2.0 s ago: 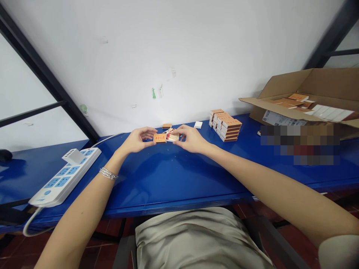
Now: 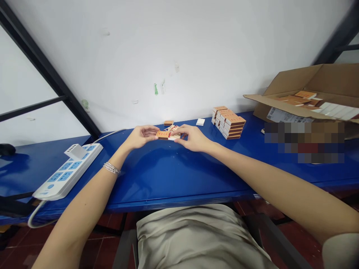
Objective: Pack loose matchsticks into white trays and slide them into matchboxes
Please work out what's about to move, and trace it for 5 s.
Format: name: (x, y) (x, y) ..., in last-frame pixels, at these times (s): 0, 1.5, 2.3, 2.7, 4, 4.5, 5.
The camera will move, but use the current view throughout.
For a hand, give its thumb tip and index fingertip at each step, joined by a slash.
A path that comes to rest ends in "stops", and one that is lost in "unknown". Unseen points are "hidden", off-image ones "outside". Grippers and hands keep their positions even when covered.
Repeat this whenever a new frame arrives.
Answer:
orange matchbox sleeve: (163, 134) (171, 144) (142, 127) (143, 130) stops
red-tipped matchstick: hidden hidden hidden hidden (182, 127) (182, 128) (175, 144)
left hand: (159, 139)/(160, 131) (163, 149)/(168, 138) (141, 129)/(138, 126) (143, 133)/(140, 129) (160, 145)/(158, 144) stops
right hand: (176, 140)/(170, 135) (172, 154)/(169, 138) (176, 130)/(178, 124) (187, 122)/(185, 122) (185, 129)/(184, 129) (184, 130)/(184, 130) (179, 143)/(179, 143)

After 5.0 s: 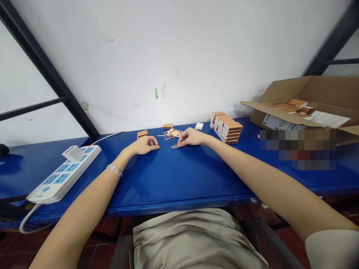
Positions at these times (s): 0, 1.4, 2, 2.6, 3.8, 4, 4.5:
red-tipped matchstick: hidden (180, 134) (174, 145) (175, 145) (175, 145) (175, 145) hidden
red-tipped matchstick: hidden hidden hidden hidden (184, 133) (179, 135) (175, 144)
right hand: (179, 146)/(178, 146) (185, 136)/(183, 137) (180, 143)/(178, 145) (182, 137)/(182, 137) (188, 134)/(187, 135) (183, 136)/(182, 137) (180, 142)/(180, 143)

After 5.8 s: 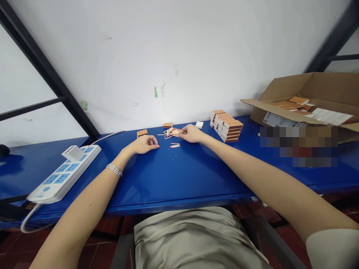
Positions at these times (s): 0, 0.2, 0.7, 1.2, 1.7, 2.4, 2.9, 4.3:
red-tipped matchstick: (177, 134) (175, 141) hidden hidden hidden hidden hidden hidden
red-tipped matchstick: hidden hidden hidden hidden hidden (173, 130) (172, 131) (172, 141)
right hand: (180, 137)/(180, 139) (179, 140)/(179, 142) (176, 142)/(174, 142) (175, 135)/(169, 135) (173, 137)/(171, 138) (177, 130)/(175, 130) (174, 134)/(172, 132) (173, 142)/(168, 139)

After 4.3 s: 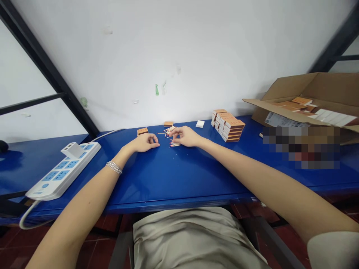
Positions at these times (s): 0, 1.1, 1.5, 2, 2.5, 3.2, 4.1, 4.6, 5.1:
red-tipped matchstick: hidden hidden hidden hidden (173, 129) (174, 135) (175, 142) hidden hidden
right hand: (174, 140)/(169, 137) (177, 135)/(176, 136) (178, 133)/(177, 135) (173, 137)/(169, 137) (176, 132)/(172, 133) (177, 137)/(176, 137) (180, 134)/(179, 135) (185, 135)/(183, 135) (185, 132)/(184, 135)

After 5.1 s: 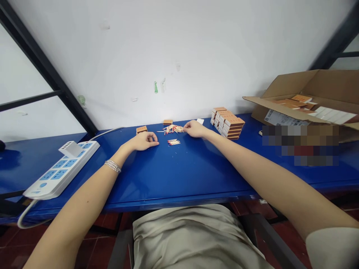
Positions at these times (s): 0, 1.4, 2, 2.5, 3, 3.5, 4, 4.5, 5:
red-tipped matchstick: hidden hidden (178, 129) (173, 137) hidden hidden hidden hidden hidden
red-tipped matchstick: hidden hidden hidden hidden (176, 132) (173, 136) (173, 139) hidden hidden
right hand: (184, 130)/(184, 133) (184, 134)/(184, 134) (181, 129)/(177, 129) (172, 136)/(171, 136) (179, 133)/(178, 134) (177, 135)/(176, 137) (179, 134)/(171, 136) (180, 132)/(175, 131) (177, 133)/(174, 133)

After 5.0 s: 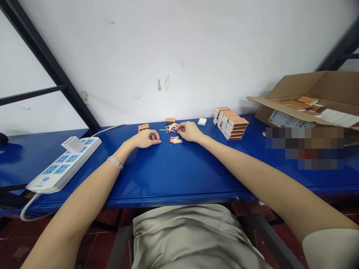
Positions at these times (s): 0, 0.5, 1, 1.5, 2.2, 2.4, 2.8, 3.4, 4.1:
red-tipped matchstick: hidden hidden hidden (177, 123) (175, 127) (175, 127) (173, 125) (172, 135) hidden
left hand: (162, 143)/(158, 141) (162, 143)/(159, 141) (161, 142)/(158, 141) (160, 142)/(157, 140) (167, 132)/(168, 132) (166, 130)/(167, 131) (174, 125)/(172, 126) (166, 132)/(165, 135) (160, 130)/(159, 133)
right hand: (179, 132)/(176, 131) (177, 131)/(176, 133) (176, 128)/(176, 130) (179, 124)/(178, 126) (177, 133)/(176, 134) (176, 131)/(176, 132) (172, 126)/(171, 127) (177, 137)/(173, 138) (181, 133)/(177, 133)

